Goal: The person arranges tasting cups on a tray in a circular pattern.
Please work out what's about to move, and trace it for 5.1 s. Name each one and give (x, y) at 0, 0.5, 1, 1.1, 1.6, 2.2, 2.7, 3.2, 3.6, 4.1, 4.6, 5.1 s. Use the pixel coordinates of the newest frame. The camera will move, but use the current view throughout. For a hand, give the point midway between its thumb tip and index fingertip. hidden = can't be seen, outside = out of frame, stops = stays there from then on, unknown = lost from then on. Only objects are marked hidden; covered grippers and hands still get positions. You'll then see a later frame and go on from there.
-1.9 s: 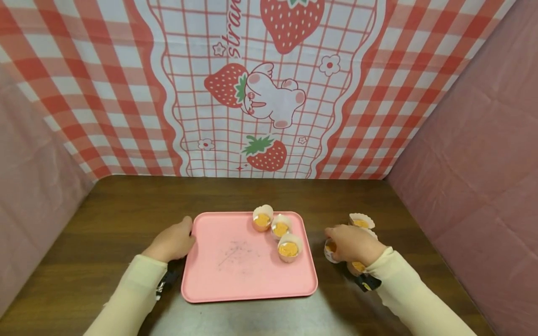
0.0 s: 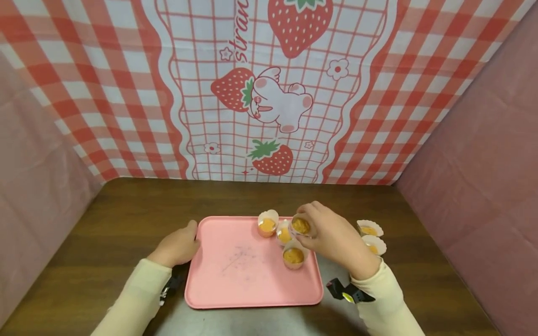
paper tasting cup with orange snack: (301, 227) (302, 228) (301, 228) (301, 228) (300, 228) (296, 236) (276, 262) (271, 273) (272, 274) stops
right hand: (301, 226) (302, 227) (301, 228) (301, 228) (300, 227) (295, 237) (277, 262) (273, 272) (275, 274) (274, 272) (287, 230) (292, 227)

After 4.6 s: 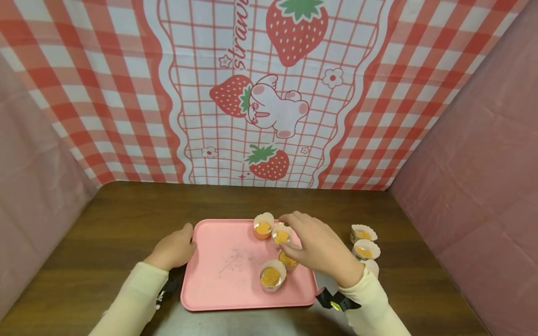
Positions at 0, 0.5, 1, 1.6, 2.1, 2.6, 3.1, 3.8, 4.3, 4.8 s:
right hand: (283, 233) (288, 230) (289, 230) (288, 233) (287, 234) (289, 233) (328, 214) (359, 226) stops

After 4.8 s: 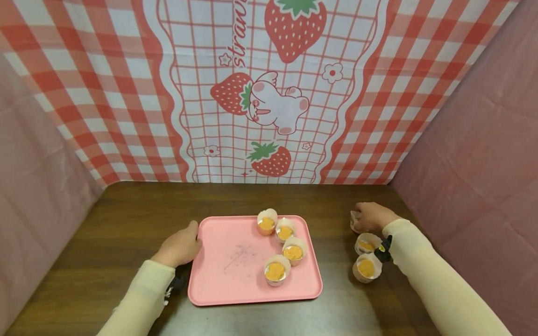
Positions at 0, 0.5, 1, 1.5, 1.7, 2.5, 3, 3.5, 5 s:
paper tasting cup with orange snack: (360, 221) (356, 219) (337, 205) (308, 204) (303, 207) (298, 214) (296, 216) (276, 231) (245, 273)
right hand: (360, 218) (357, 218) (339, 205) (310, 203) (305, 207) (297, 215) (296, 218) (277, 232) (247, 273)

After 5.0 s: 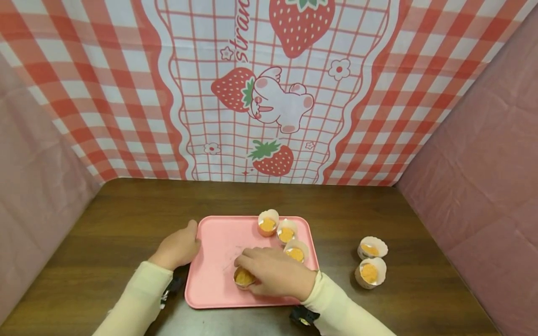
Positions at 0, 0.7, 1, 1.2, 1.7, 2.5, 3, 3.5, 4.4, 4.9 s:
right hand: (247, 276) (287, 222) (290, 217) (291, 215) (294, 215) (294, 216) (295, 214) (342, 216) (369, 240) (366, 236)

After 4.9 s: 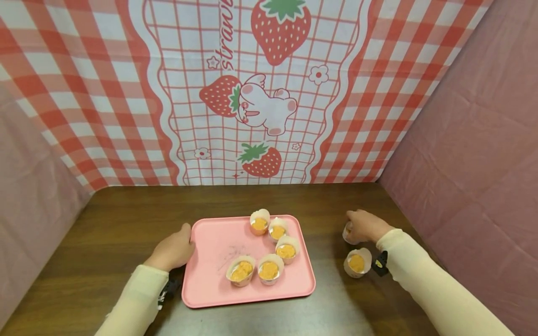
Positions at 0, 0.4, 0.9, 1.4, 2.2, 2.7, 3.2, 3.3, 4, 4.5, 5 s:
paper tasting cup with orange snack: (352, 233) (348, 228) (322, 209) (298, 207) (289, 209) (287, 209) (282, 213) (280, 214) (240, 222) stops
right hand: (352, 229) (347, 225) (323, 206) (298, 205) (291, 207) (289, 208) (284, 213) (281, 215) (239, 222) (237, 223) (268, 206)

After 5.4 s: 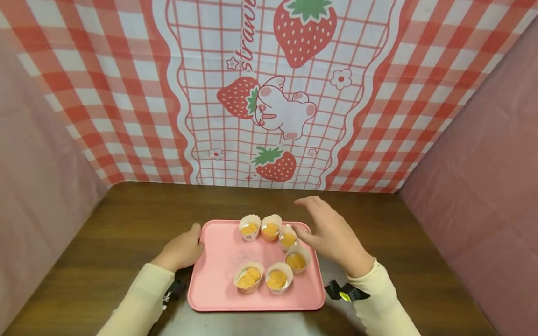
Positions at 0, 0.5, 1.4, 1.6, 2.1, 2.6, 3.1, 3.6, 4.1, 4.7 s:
paper tasting cup with orange snack: (378, 275) (378, 275) (378, 275) (378, 275) (378, 275) (378, 275) (370, 282) (359, 265) (345, 246) (328, 230)
right hand: (299, 215) (302, 215) (300, 219) (300, 219) (304, 218) (343, 228) (369, 264) (360, 261) (345, 241) (331, 228)

